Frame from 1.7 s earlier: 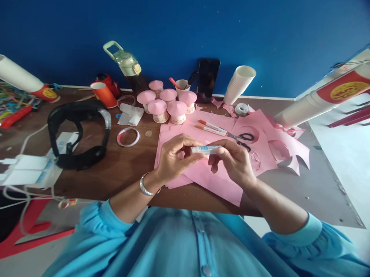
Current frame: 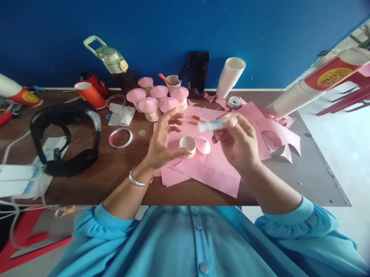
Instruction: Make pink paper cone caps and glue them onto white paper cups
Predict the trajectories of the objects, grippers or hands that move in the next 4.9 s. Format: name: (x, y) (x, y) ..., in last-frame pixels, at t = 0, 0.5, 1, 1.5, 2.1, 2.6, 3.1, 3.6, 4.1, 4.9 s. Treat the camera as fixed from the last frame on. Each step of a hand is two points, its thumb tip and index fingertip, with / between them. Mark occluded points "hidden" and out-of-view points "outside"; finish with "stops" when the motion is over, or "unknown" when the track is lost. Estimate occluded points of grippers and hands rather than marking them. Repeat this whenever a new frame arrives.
small white paper cup: (187, 146) (189, 146) (188, 145) (189, 148) (187, 146) (185, 143) (184, 143) (182, 141) (181, 139) (180, 137)
white and blue glue tube: (217, 125) (202, 130) (201, 131) (205, 128) (208, 128) (209, 129) (208, 130) (208, 133) (206, 136) (199, 147)
left hand: (193, 157)/(182, 113) (193, 156)/(192, 139) (195, 154)/(191, 138) (197, 156)/(191, 138) (195, 153)/(189, 137) (194, 148)/(187, 134) (194, 148)/(186, 134) (193, 145)/(183, 132) (191, 142)/(181, 131) (190, 141)/(178, 129)
right hand: (224, 121)/(220, 123) (197, 130)/(197, 126) (197, 131)/(196, 127) (198, 131)/(200, 129) (199, 131)/(203, 130) (200, 131)/(204, 131) (201, 131)/(204, 131) (198, 135)/(202, 134) (197, 138)/(200, 136) (192, 147)/(195, 145)

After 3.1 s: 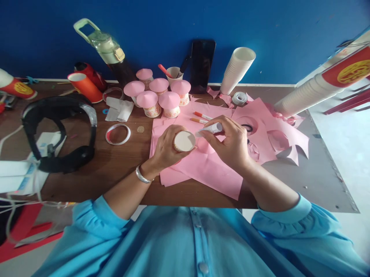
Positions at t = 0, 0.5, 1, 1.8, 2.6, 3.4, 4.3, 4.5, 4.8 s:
small white paper cup: (184, 142) (182, 139) (181, 138) (179, 135) (181, 135) (183, 136) (189, 140) stops
white and blue glue tube: (210, 129) (211, 133) (208, 136) (201, 148) (197, 154) (194, 159) (191, 162) (195, 161) (192, 162)
left hand: (195, 147)/(186, 132) (194, 144)/(183, 130) (192, 141)/(182, 129) (190, 139)/(178, 127) (189, 140)/(180, 128) (185, 138)/(182, 129) (186, 139)/(186, 132) stops
right hand: (202, 130)/(206, 130) (199, 134)/(204, 133) (198, 137)/(202, 136) (193, 148)/(196, 145) (189, 156)/(190, 149) (187, 160)/(188, 155) (184, 163)/(183, 156) (186, 160)/(186, 156) (187, 160)/(186, 157)

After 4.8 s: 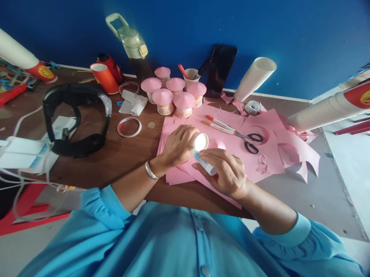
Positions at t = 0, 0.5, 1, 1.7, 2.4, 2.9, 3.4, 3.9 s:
small white paper cup: (200, 142) (202, 143) (201, 143) (202, 147) (203, 150) (199, 146) (199, 146) (204, 149)
white and blue glue tube: (205, 163) (210, 158) (213, 158) (220, 151) (231, 137) (235, 124) (216, 130) (212, 142)
left hand: (198, 142)/(200, 134) (203, 144)/(202, 136) (204, 146)/(202, 137) (204, 145)/(203, 139) (205, 149)/(205, 144) (209, 162)/(203, 139) (206, 152)/(199, 126) (213, 143)/(210, 137)
right hand: (198, 161)/(200, 157) (201, 158)/(204, 151) (202, 158)/(206, 152) (208, 153)/(211, 147) (218, 137)/(222, 137) (231, 123)/(230, 123) (222, 132)/(216, 134) (220, 150)/(216, 141)

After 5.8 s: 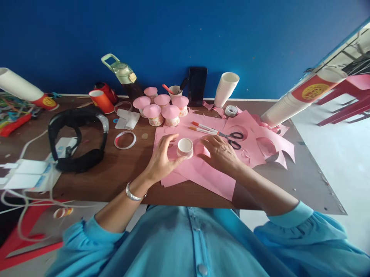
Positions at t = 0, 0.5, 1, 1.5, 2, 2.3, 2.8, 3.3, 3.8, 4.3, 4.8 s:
pink paper cone cap: (202, 149) (203, 165) (192, 178) (203, 176) (201, 159) (186, 144) stops
left hand: (185, 157)/(178, 137) (185, 180)/(186, 172) (190, 183)/(191, 172) (205, 172)/(204, 172) (197, 161)/(191, 163) (181, 139)/(173, 148) (181, 140)/(175, 147) (180, 141)/(174, 148) (179, 141)/(173, 149) (179, 142)/(173, 149) (176, 138)/(174, 135)
right hand: (199, 153)/(198, 142) (202, 171)/(197, 161) (198, 187)/(191, 179) (203, 168)/(197, 160) (208, 157)/(208, 159) (195, 142)/(198, 149) (194, 143)/(197, 149) (193, 144)/(196, 150) (192, 146)/(195, 151) (192, 145)/(195, 151) (194, 140)/(196, 150)

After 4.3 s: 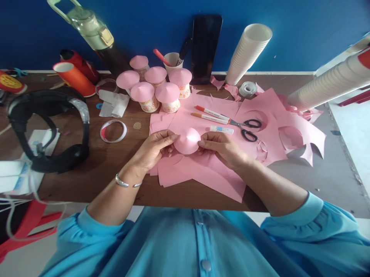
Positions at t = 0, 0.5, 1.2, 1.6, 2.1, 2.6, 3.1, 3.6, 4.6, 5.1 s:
left hand: (179, 136)/(172, 144) (175, 131)/(173, 126) (183, 138)/(174, 115) (203, 160)/(206, 128) (201, 149)/(209, 133) (201, 148)/(208, 140) (188, 159)/(187, 114) (187, 155)/(186, 128) (183, 136)/(177, 142) (179, 133)/(175, 139)
right hand: (198, 142)/(200, 147) (199, 135)/(202, 145) (205, 131)/(205, 129) (207, 131)/(207, 129) (210, 130)/(208, 130) (210, 129)/(209, 128) (206, 135)/(205, 117) (177, 148)/(179, 116) (181, 149)/(185, 116) (185, 148)/(191, 113)

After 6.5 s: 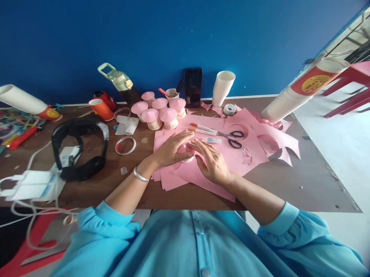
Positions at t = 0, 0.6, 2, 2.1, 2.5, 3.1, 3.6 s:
white and blue glue tube: (212, 140) hidden (209, 140) (210, 139) (202, 138) (199, 139) (204, 138)
left hand: (195, 157)/(196, 134) (132, 165)/(128, 153) (188, 136)/(189, 132) (192, 135)/(194, 131) (197, 140)/(197, 137) (197, 140)/(199, 138) (192, 134)/(196, 130)
right hand: (198, 155)/(193, 138) (201, 152)/(196, 138) (211, 142)/(209, 139) (211, 140)/(209, 137) (205, 140)/(204, 138) (202, 141)/(198, 139) (207, 140)/(204, 137)

